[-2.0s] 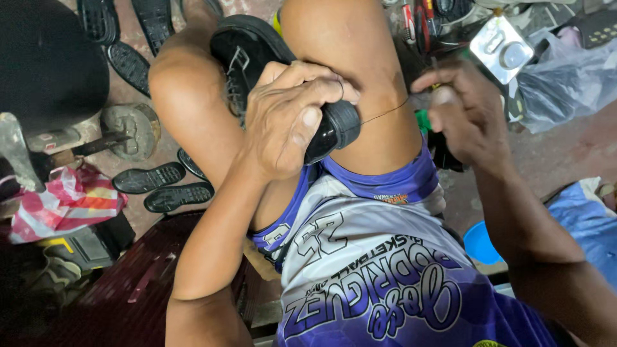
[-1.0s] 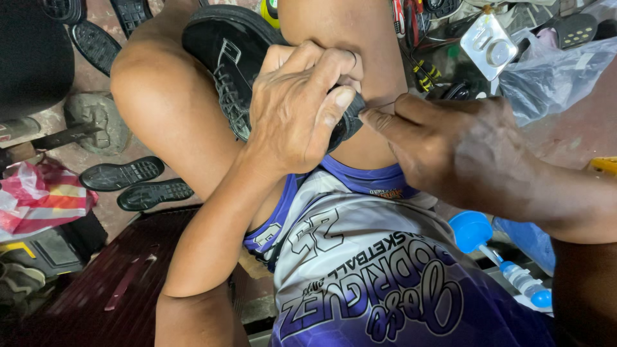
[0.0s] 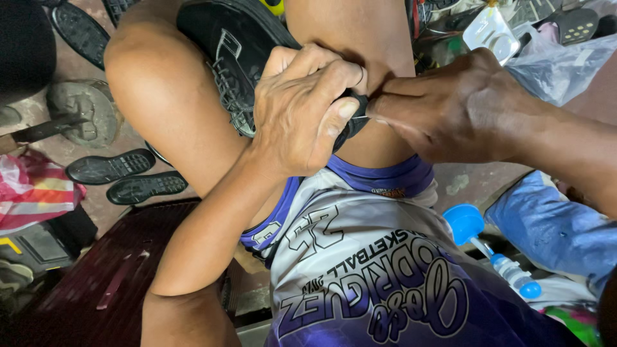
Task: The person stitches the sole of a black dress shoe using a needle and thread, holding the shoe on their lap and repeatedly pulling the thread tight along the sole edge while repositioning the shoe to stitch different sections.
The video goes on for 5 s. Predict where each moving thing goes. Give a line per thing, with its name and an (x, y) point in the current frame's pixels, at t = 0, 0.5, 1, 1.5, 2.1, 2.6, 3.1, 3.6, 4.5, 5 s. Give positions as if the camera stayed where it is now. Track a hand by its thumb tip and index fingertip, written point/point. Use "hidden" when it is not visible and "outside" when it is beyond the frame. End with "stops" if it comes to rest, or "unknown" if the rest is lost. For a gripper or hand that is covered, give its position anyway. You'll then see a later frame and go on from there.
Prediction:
black dress shoe: (245, 60) (256, 43) (291, 69) (272, 68) (271, 66) (273, 60) (271, 63) (259, 75) (263, 50) (267, 47)
stitching awl needle with yellow handle: (366, 118) (389, 109) (413, 100) (400, 102) (364, 116) (360, 116) (388, 106) (416, 95) hidden hidden
black thread: (362, 74) (280, 130) (224, 168) (205, 172) hidden hidden (383, 100) (382, 110) hidden hidden
left hand: (351, 101)/(357, 84) (367, 101)/(367, 74) (152, 186)/(165, 193) (313, 128)/(309, 121) (304, 129)/(302, 121) (307, 128)/(294, 133) (300, 129)/(303, 127) (366, 159)/(361, 144) (389, 145)/(360, 84) (385, 138)/(357, 93)
right hand: (402, 112)/(377, 108) (374, 117)/(373, 109) (387, 108)/(398, 100) (373, 107)/(389, 106) (371, 121)/(374, 108) (382, 126)/(376, 114) (415, 100)/(464, 76) (401, 120)/(447, 111) unknown

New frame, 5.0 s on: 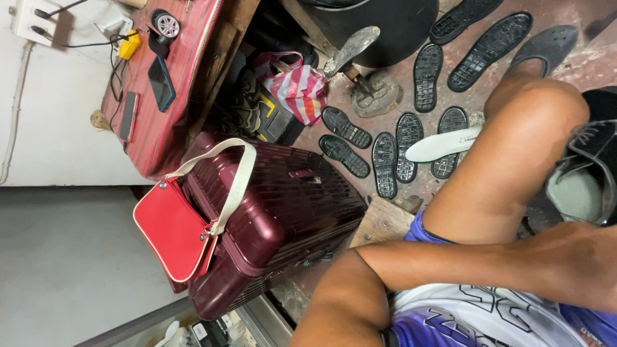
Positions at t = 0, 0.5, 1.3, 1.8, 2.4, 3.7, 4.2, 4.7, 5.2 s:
black dress shoe: (593, 159) outside (599, 165) (597, 167) (608, 170) (597, 150) (606, 161) (611, 163) (603, 165)
stitching awl needle with yellow handle: hidden hidden outside outside hidden (608, 187) outside outside outside
black thread: hidden hidden (511, 193) (569, 220) outside hidden hidden outside outside
left hand: outside outside (474, 180)/(451, 185) (530, 189)/(551, 177) (560, 225)/(567, 225) (560, 227)/(539, 220) (584, 220)/(560, 215) (605, 243)/(569, 232) (614, 244)/(582, 234)

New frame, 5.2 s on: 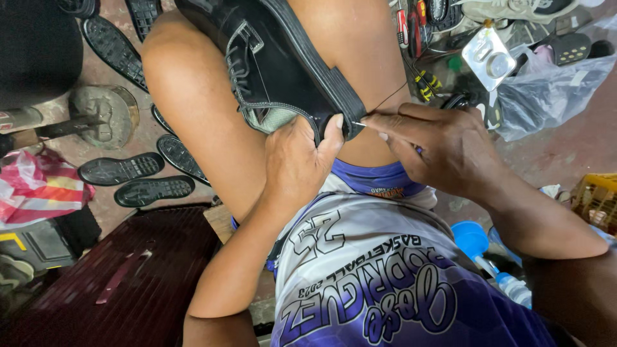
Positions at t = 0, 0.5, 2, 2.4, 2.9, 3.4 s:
black dress shoe: (280, 66) (279, 67) (304, 87) (295, 76) (292, 72) (285, 64)
stitching awl needle with yellow handle: (371, 128) (361, 122) (399, 121) (409, 109) (410, 108) (403, 117)
black thread: (390, 96) (390, 96) (245, 154) (219, 174) (212, 174) (298, 136)
left hand: (340, 121)/(323, 129) (344, 124)/(323, 133) (221, 173)/(230, 184) (322, 139)/(313, 125) (307, 145)/(305, 135) (288, 140)/(298, 141)
right hand: (388, 136)/(370, 119) (393, 136)/(368, 120) (379, 124)/(389, 119) (387, 119)/(396, 114) (387, 117)/(394, 111) (376, 123)/(383, 116)

